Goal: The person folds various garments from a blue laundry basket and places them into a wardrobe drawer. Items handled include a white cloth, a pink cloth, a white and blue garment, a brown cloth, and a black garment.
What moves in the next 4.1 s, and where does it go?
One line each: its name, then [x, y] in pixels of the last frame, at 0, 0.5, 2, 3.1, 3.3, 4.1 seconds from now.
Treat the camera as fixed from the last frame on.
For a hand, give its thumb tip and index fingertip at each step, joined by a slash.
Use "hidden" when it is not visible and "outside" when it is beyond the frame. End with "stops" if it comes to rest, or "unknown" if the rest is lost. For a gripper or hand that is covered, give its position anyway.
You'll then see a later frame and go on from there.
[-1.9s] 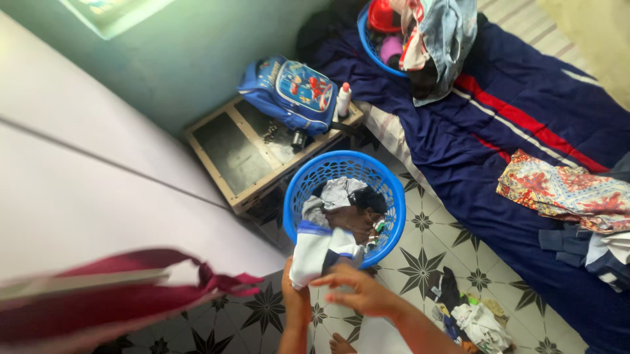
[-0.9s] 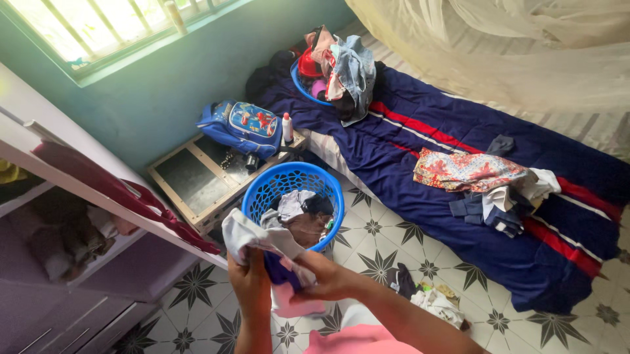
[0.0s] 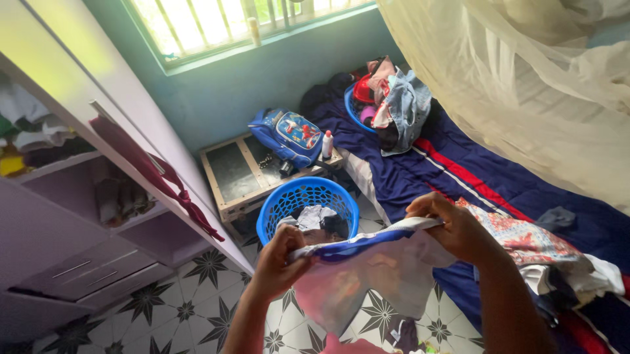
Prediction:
white garment with blue trim: [362, 270] [354, 270] [321, 254] [351, 236] [362, 236] [333, 278]
left hand: [312, 256]/[305, 240] [294, 261]/[296, 255] [281, 263]/[279, 256] [321, 263]/[303, 227] [323, 259]/[321, 245] [313, 250]/[326, 241]
right hand: [414, 226]/[412, 210] [418, 224]/[415, 222] [343, 221]/[340, 208] [363, 201]/[371, 167] [365, 207]/[372, 169] [335, 270]/[328, 246]

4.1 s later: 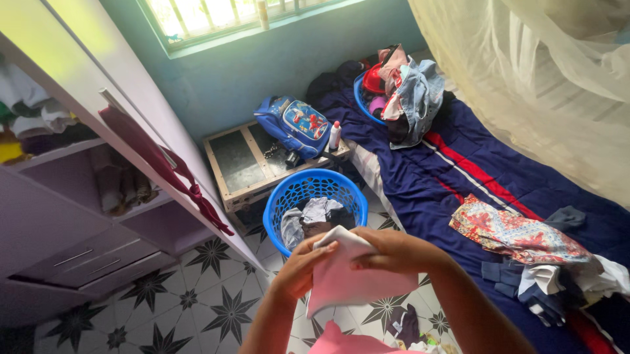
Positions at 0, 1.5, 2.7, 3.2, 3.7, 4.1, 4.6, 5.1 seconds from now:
white garment with blue trim: [352, 273] [303, 251] [305, 250] [205, 244] [111, 264] [81, 266] outside outside
left hand: [332, 245]/[344, 236] [299, 238]/[321, 226] [286, 258]/[302, 241] [226, 251]/[239, 247] [146, 279]/[169, 253] [117, 297]/[140, 265] [71, 293]/[84, 274] [69, 272]/[70, 271]
right hand: [356, 266]/[347, 241] [303, 290]/[301, 265] [319, 280]/[308, 261] [251, 263]/[244, 250] [189, 276]/[183, 260] [174, 265]/[157, 255] [114, 285]/[107, 264] [102, 280]/[104, 260]

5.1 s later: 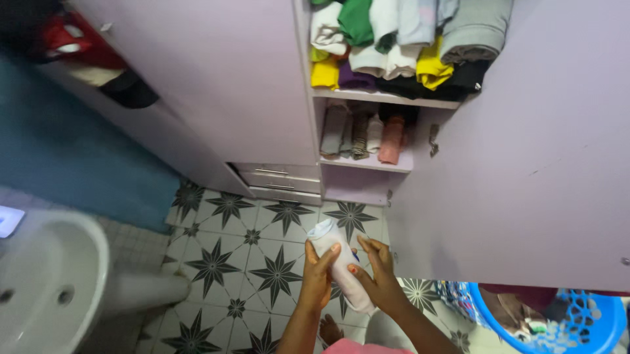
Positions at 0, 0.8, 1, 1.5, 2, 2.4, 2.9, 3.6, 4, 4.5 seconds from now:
white garment with blue trim: [340, 264] [389, 179] [385, 180] [398, 163] [410, 145] [410, 145] hidden hidden hidden hidden
left hand: [335, 248]/[323, 232] [326, 251]/[310, 245] [326, 265]/[313, 257] [335, 287]/[323, 278] [376, 269]/[380, 250] [415, 338]/[428, 323] outside [558, 298]/[546, 284] [544, 302]/[531, 289] [557, 309]/[542, 298]
right hand: [352, 268]/[356, 242] [395, 204]/[403, 198] [393, 193]/[401, 182] [388, 188]/[392, 174] [378, 261]/[374, 245] [400, 317]/[399, 297] outside [521, 340]/[518, 334] [502, 343]/[503, 345] [501, 339]/[503, 335]

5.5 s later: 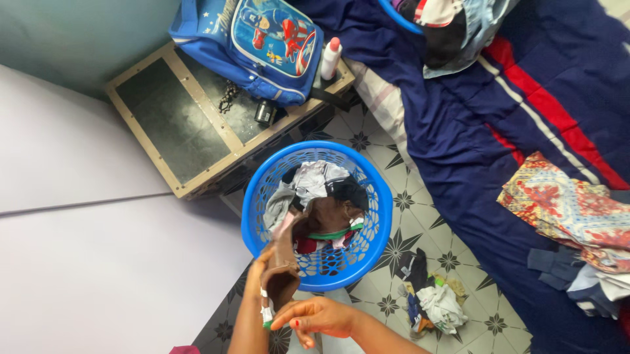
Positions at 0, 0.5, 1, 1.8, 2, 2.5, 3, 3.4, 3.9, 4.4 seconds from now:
brown garment with pink patches: [295, 241] [282, 274] [291, 313] outside outside outside outside outside outside outside
left hand: [275, 250]/[286, 246] outside/[282, 335] outside outside outside outside outside outside outside outside
right hand: [298, 320]/[283, 324] [333, 240]/[311, 249] outside/[305, 338] outside outside outside outside outside outside outside

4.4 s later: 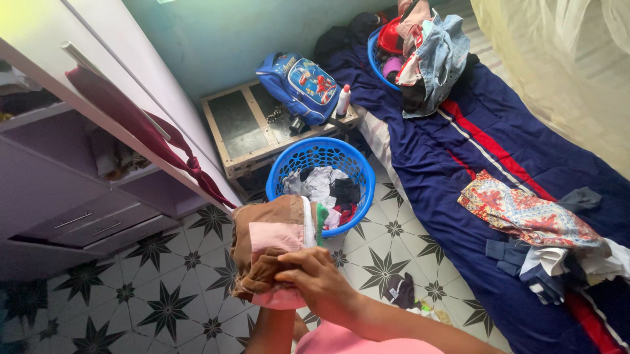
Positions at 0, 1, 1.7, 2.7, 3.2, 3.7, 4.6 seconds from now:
brown garment with pink patches: [276, 251] [279, 255] [293, 247] [290, 229] [207, 233] [107, 253] [59, 214]
left hand: [260, 245]/[285, 234] [276, 232]/[299, 221] [288, 223]/[308, 215] [253, 239]/[280, 211] [179, 238]/[210, 206] [100, 273]/[143, 237] [95, 224]/[87, 239]
right hand: [287, 288]/[281, 271] [303, 251]/[297, 238] [310, 285]/[297, 246] [301, 239]/[297, 211] [231, 220]/[226, 219] [147, 237]/[157, 233] [134, 224]/[146, 234]

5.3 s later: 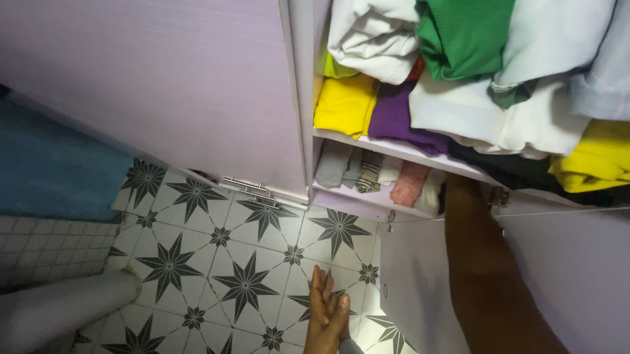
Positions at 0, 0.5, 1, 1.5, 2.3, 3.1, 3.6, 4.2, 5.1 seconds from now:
small white cloth: [533, 301] [533, 301] [533, 301] [533, 301] [533, 301] [533, 301] [530, 288] outside outside
left hand: [347, 293]/[316, 267] [354, 309]/[344, 289] outside/[378, 337] outside outside [528, 346]/[516, 336] outside/[495, 346] outside/[588, 353] outside
right hand: [435, 158]/[446, 154] [386, 241]/[385, 227] [394, 301]/[385, 286] outside outside [478, 319]/[485, 309] [484, 301]/[485, 291] outside outside

